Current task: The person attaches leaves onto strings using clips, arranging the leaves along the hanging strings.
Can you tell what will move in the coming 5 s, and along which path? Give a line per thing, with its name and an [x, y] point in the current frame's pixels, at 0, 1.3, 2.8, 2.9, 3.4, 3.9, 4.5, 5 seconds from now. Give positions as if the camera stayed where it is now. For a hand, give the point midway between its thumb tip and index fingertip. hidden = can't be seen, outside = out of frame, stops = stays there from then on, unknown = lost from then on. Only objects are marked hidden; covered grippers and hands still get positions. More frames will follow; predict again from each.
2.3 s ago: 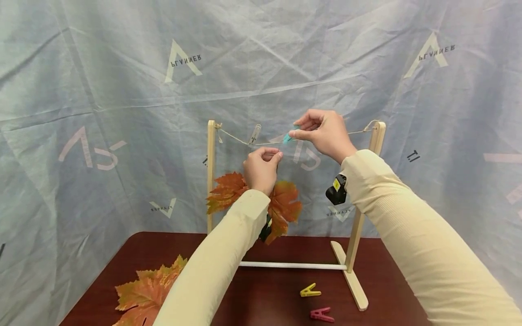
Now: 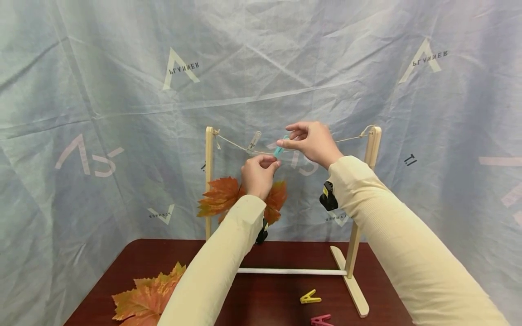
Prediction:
orange maple leaf: [273, 199] [260, 201] stops
left hand: [289, 158] [269, 181] [239, 229] [236, 233] [226, 251] [216, 273] [207, 296] [204, 308]
right hand: [292, 137] [316, 172] [333, 235] [333, 238] [335, 258] [336, 272] [335, 288] [334, 301]

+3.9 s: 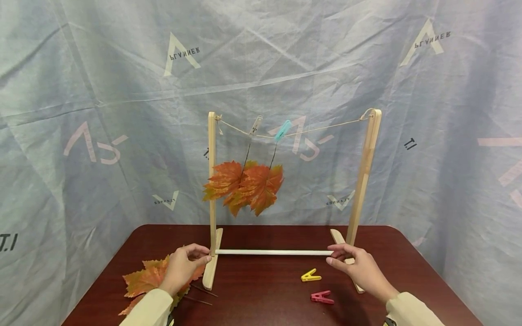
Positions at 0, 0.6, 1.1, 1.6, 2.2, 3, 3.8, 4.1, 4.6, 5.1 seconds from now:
red clothespin: [322, 297] [322, 297] [322, 297] [321, 296] [322, 296] [322, 289] [321, 281] [322, 274] [325, 259] [323, 243]
orange maple leaf: [141, 290] [141, 290] [141, 290] [146, 290] [148, 290] [150, 288] [150, 282] [151, 280] [161, 276] [192, 282]
left hand: [221, 255] [213, 276] [210, 288] [211, 296] [212, 300] [216, 295] [221, 281] [226, 275] [236, 265] [243, 246]
right hand: [335, 253] [334, 268] [334, 280] [330, 290] [330, 294] [331, 290] [330, 284] [330, 276] [333, 257] [334, 241]

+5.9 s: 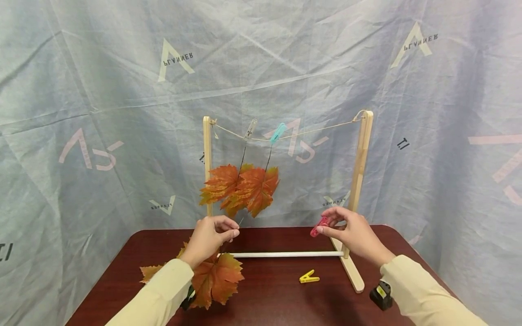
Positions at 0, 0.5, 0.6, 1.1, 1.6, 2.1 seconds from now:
red clothespin: [319, 227] [317, 217] [317, 213] [315, 199] [314, 190] [314, 175]
orange maple leaf: [214, 277] [234, 268] [239, 267] [255, 260] [266, 252] [280, 238]
left hand: [250, 230] [259, 222] [262, 222] [274, 214] [285, 206] [299, 194]
right hand: [328, 222] [324, 211] [324, 208] [320, 198] [323, 190] [322, 173]

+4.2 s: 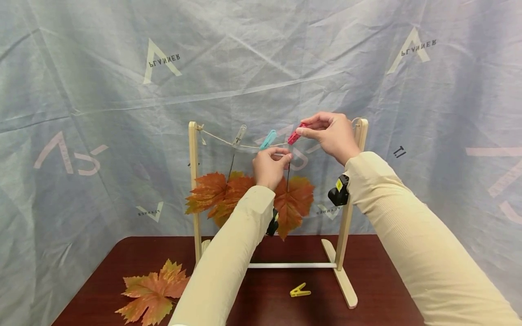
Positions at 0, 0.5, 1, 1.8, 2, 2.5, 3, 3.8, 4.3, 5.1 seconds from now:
orange maple leaf: [291, 204] [291, 203] [288, 200] [279, 198] stops
left hand: [301, 153] [301, 152] [301, 157] [291, 167] [287, 173] [272, 189] [253, 205] [229, 235] [218, 249] [202, 274]
right hand: [309, 127] [306, 129] [305, 132] [320, 147] [319, 155] [317, 176] [318, 194] [324, 223] [321, 239] [316, 258]

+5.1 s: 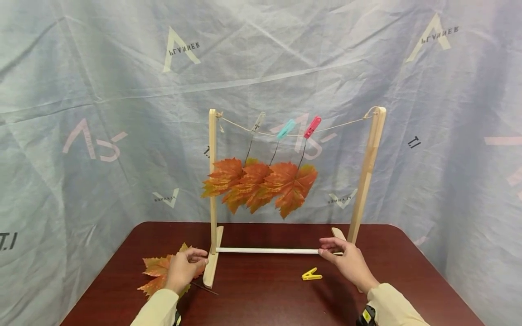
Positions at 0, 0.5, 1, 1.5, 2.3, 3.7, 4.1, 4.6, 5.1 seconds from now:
yellow clothespin: [312, 275] [312, 275] [312, 275] [311, 275] [309, 275] [310, 265] [311, 262] [315, 253] [318, 237]
orange maple leaf: [164, 273] [164, 273] [164, 273] [171, 272] [168, 279] [161, 288] [172, 299] [198, 300] [217, 299]
left hand: [218, 256] [218, 274] [219, 280] [218, 278] [213, 293] [222, 283] [228, 278] [237, 268] [247, 255]
right hand: [327, 244] [327, 256] [325, 266] [322, 269] [322, 275] [322, 264] [319, 258] [324, 248] [326, 232]

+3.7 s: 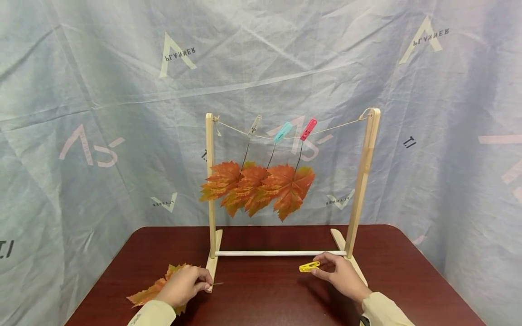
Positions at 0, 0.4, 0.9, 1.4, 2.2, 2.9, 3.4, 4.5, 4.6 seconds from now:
yellow clothespin: [309, 266] [310, 263] [313, 254] [315, 238] [314, 221] [322, 204] [327, 196] [341, 157] [342, 154]
orange maple leaf: [159, 291] [169, 301] [192, 301] [206, 297] [225, 289] [259, 276] [279, 261] [308, 232] [311, 229]
left hand: [221, 286] [227, 281] [236, 271] [246, 257] [259, 242] [283, 228] [297, 219] [324, 187] [326, 184]
right hand: [321, 266] [319, 259] [323, 249] [324, 233] [323, 217] [331, 201] [337, 194] [352, 155] [354, 151]

